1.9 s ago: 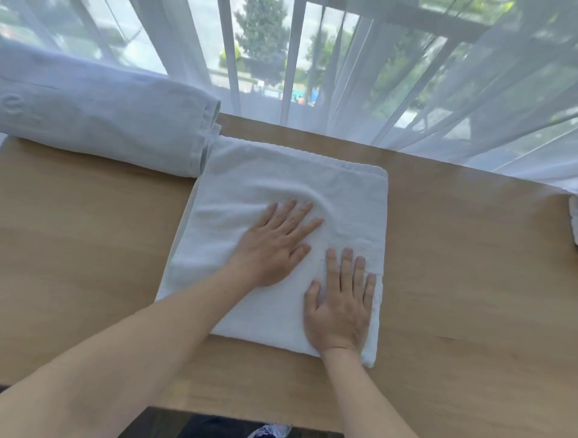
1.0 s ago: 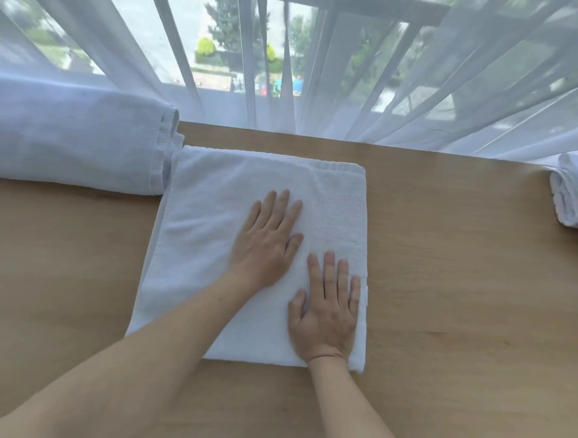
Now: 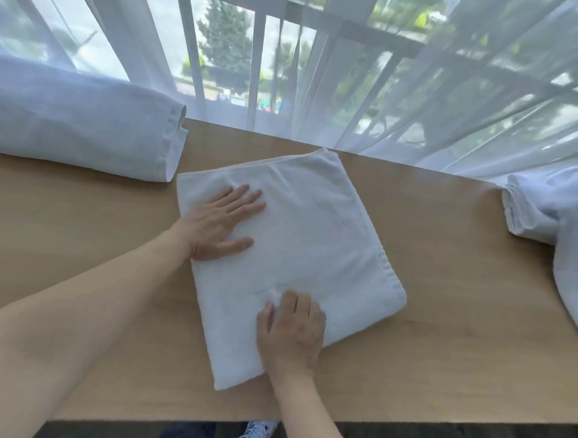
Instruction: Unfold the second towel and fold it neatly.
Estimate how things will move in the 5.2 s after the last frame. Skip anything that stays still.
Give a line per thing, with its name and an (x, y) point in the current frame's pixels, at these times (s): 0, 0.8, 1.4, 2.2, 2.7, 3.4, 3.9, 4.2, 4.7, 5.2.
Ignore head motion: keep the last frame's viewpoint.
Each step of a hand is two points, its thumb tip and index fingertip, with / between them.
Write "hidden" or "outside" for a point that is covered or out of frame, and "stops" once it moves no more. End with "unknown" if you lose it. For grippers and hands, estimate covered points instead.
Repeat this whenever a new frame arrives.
white towel with embossed HUI lettering: (282, 253) (280, 248) (287, 241) (287, 241) (287, 241) (287, 241) (287, 241) (287, 241) (283, 242) (289, 224)
left hand: (253, 236)/(264, 199) (273, 239)/(262, 207) (269, 235)/(262, 202) (271, 222)/(274, 189) (270, 176)/(258, 147) (261, 245)/(247, 209) (203, 338)/(216, 300) (176, 329)/(210, 302) (200, 310)/(206, 272) (219, 228)/(220, 226)
right hand: (273, 308)/(284, 307) (289, 206)/(292, 181) (335, 170)/(339, 161) (283, 258)/(313, 233) (285, 257)/(314, 230) (284, 257)/(310, 232) (276, 339)/(299, 296) (289, 341)/(301, 304) (301, 308)/(297, 308) (315, 240)/(342, 252)

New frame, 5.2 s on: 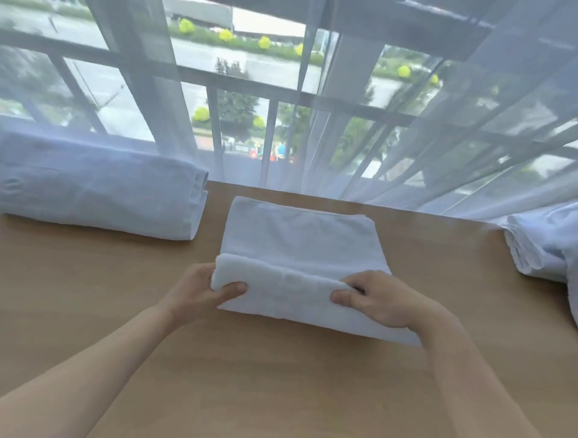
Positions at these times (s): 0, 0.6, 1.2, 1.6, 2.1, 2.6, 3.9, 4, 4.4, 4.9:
white towel with embossed HUI lettering: (305, 275) (308, 241) (315, 238) (316, 236) (316, 236) (311, 235) (311, 235) (311, 235) (310, 233) (248, 228)
left hand: (244, 285)/(241, 281) (256, 193)/(256, 211) (249, 210)/(243, 228) (243, 208)/(231, 224) (258, 189)/(226, 204) (290, 199)/(285, 186) (265, 205)/(237, 183) (266, 205)/(226, 202) (266, 191)/(252, 221) (169, 157)/(176, 196)
right hand: (332, 292)/(359, 303) (320, 192)/(329, 207) (329, 190)/(337, 208) (341, 210)/(347, 208) (384, 207)/(382, 206) (353, 204)/(355, 191) (362, 219)/(369, 201) (363, 218)/(380, 205) (366, 215)/(382, 228) (329, 201)/(345, 207)

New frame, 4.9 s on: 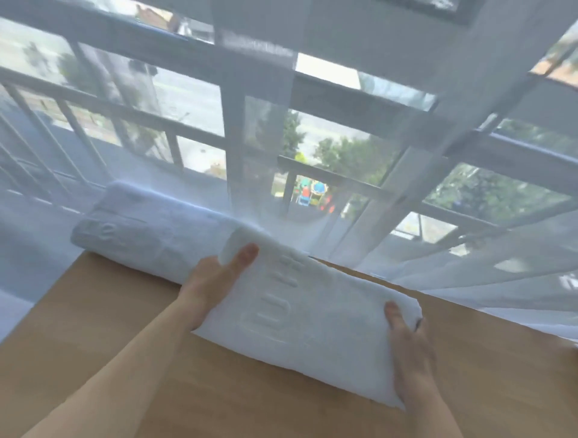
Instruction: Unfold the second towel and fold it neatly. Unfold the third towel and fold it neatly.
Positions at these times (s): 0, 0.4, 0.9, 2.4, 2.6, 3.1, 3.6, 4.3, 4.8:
white towel with embossed HUI lettering: (312, 321) (172, 236) (162, 224) (144, 224) stops
left hand: (255, 246)/(247, 271) (100, 162)/(107, 198) (110, 165)/(104, 199) (160, 222)/(172, 199) (170, 263)/(174, 227) (295, 405)/(298, 357) outside outside outside
right hand: (394, 301)/(407, 306) (266, 221)/(281, 239) (236, 210)/(259, 228) (192, 241)/(210, 220) (215, 276)/(235, 250) (359, 434)/(384, 399) outside outside outside

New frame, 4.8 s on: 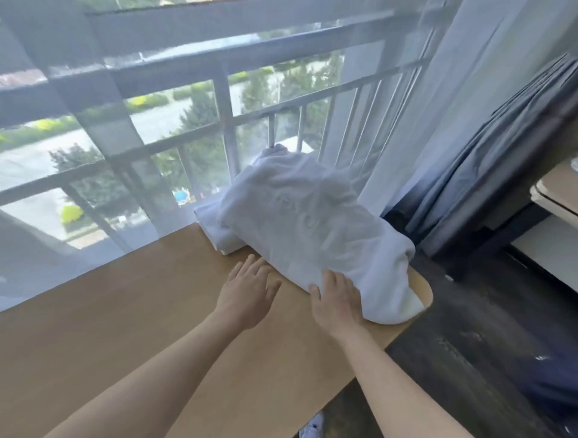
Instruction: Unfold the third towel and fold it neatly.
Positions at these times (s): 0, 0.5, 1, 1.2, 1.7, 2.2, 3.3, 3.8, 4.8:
white towel with embossed ornamental logo: (314, 230) (314, 230) (314, 223) (315, 222) (320, 206) (283, 208) outside (46, 430) outside
left hand: (278, 277)/(272, 263) (320, 237)/(312, 215) (314, 232)/(309, 221) (314, 231)/(310, 220) (318, 222)/(304, 199) (256, 204)/(244, 188) outside outside outside
right hand: (315, 282)/(323, 271) (321, 241)/(341, 227) (331, 231)/(337, 234) (334, 225)/(338, 234) (350, 196)/(349, 210) (308, 186)/(309, 203) outside (72, 389)/(79, 396) outside

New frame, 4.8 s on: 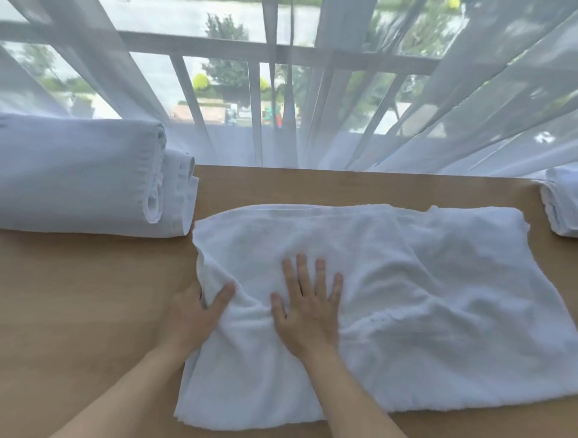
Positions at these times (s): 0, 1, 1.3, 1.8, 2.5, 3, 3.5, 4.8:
white towel with embossed ornamental logo: (370, 312) (370, 302) (366, 306) (365, 300) (364, 306) stops
left hand: (231, 281)/(216, 280) (227, 292)/(220, 289) (211, 297)/(210, 299) (210, 343)/(209, 344) (214, 224)/(210, 225) (216, 197)/(206, 210) (220, 255)/(190, 231) (256, 257)/(257, 224)
right hand: (276, 295)/(289, 259) (271, 286)/(294, 248) (279, 303)/(299, 269) (271, 296)/(290, 263) (253, 361)/(263, 317) (257, 364)/(260, 318) (256, 363)/(260, 316) (295, 331)/(306, 299)

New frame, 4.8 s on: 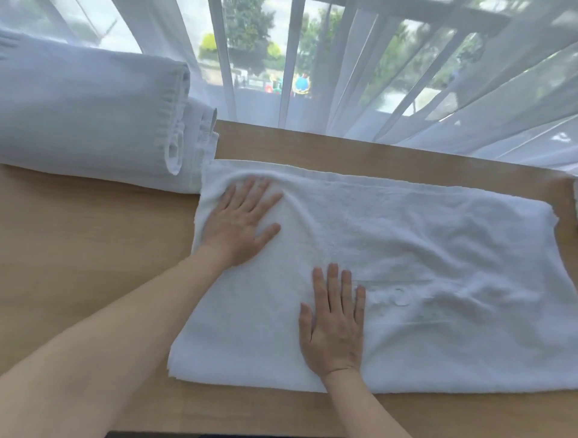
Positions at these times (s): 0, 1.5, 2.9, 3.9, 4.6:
white towel with embossed ornamental logo: (375, 282) (375, 282) (407, 269) (413, 269) (403, 270)
left hand: (274, 222)/(277, 188) (362, 222)/(362, 194) (454, 274)/(445, 239) stops
right hand: (309, 300)/(321, 270) (370, 299)/(379, 268) (539, 229)/(541, 245) (548, 207)/(550, 205) (512, 224)/(526, 202)

